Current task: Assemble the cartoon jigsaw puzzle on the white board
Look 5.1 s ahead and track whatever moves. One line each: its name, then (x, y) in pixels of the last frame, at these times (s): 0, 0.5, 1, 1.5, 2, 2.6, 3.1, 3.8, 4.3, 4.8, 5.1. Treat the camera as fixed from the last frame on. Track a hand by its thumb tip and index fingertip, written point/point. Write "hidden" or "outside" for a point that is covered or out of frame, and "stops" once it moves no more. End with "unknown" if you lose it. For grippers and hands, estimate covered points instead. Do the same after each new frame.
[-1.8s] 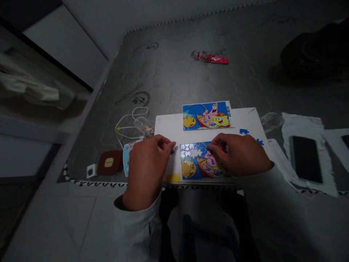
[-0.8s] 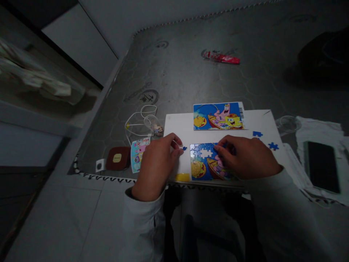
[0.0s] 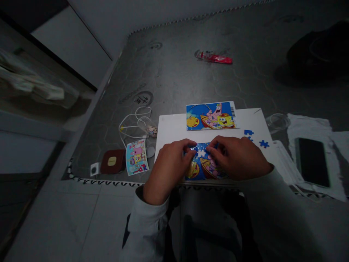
blue jigsaw piece: (264, 144) (264, 144) (264, 144) (264, 144) (264, 144) (264, 144) (264, 144) (262, 144) (261, 144) (261, 147) (243, 145)
left hand: (194, 152)/(196, 146) (195, 151)/(195, 153) (191, 152)/(188, 150) (193, 160)/(189, 155) (194, 160)/(189, 155) (189, 151)/(185, 152) (189, 153)/(185, 155) (190, 147)/(185, 150) (188, 142)/(182, 147) (191, 146)/(185, 148) (186, 147)/(181, 150)
right hand: (209, 148)/(211, 149) (206, 149)/(207, 150) (201, 150)/(202, 154) (200, 150)/(203, 154) (200, 152)/(203, 155) (209, 149)/(212, 153) (208, 149)/(211, 153) (226, 140)/(227, 142) (264, 143)/(268, 139) (261, 148)/(266, 146) (249, 146)/(247, 145)

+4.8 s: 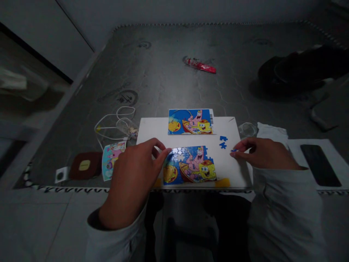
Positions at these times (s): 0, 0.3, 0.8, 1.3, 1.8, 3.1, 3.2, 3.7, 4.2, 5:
blue jigsaw piece: (233, 151) (218, 150) (181, 157) (179, 155) (179, 156) hidden hidden hidden hidden hidden
blue corner jigsaw piece: (224, 138) (224, 138) (224, 138) (224, 138) (224, 138) (224, 138) (224, 138) (222, 138) (217, 139) (208, 147)
left hand: (169, 151)/(164, 153) (164, 152)/(160, 155) (160, 160)/(160, 157) (162, 159)/(161, 159) (165, 158)/(162, 157) (181, 157)/(177, 156) (180, 157)/(176, 156) (177, 157)/(175, 155) (181, 157)/(177, 156) (196, 160)/(200, 154)
right hand: (233, 153)/(237, 151) (222, 152)/(221, 150) (186, 155)/(181, 155) (183, 153)/(180, 154) (185, 153)/(183, 152) (223, 149)/(225, 145) (226, 146)/(228, 142) (224, 140)/(225, 137) (219, 141)/(217, 139) (211, 146)/(210, 146)

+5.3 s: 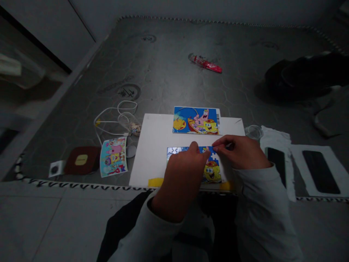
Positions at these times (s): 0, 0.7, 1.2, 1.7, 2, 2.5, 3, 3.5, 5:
blue jigsaw piece: hidden (230, 150) (224, 153) (215, 156) (214, 157) (215, 157) hidden hidden hidden
left hand: (202, 161)/(206, 154) (203, 161)/(206, 153) (203, 160)/(208, 153) (203, 160)/(207, 153) (203, 160)/(207, 154) (190, 149)/(192, 144) (158, 168)/(158, 154) (163, 219)/(167, 196) (172, 212)/(175, 195)
right hand: (216, 148)/(214, 148) (230, 153)/(231, 148) (225, 152)/(224, 152) (218, 155)/(217, 154) (218, 155)/(220, 154) (265, 117)/(265, 123) (233, 158)/(229, 157) (239, 230)/(229, 211) (204, 203)/(212, 190)

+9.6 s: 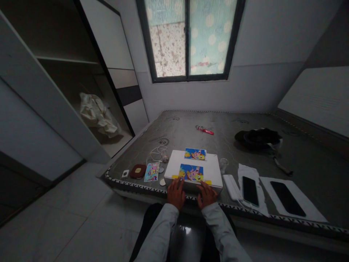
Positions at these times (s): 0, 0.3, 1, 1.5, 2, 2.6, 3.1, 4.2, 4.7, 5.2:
left hand: (181, 191)/(184, 179) (182, 191)/(184, 179) (183, 192)/(186, 180) (184, 191)/(186, 179) (187, 188)/(189, 177) (189, 185)/(190, 176) (188, 185)/(190, 175) (186, 196)/(183, 198) (179, 204)/(177, 205) (170, 203)/(168, 202)
right hand: (199, 194)/(197, 186) (199, 194)/(197, 186) (200, 194)/(199, 181) (201, 194)/(200, 181) (204, 190)/(203, 179) (203, 189)/(203, 178) (201, 188)/(203, 177) (187, 197)/(190, 194) unknown

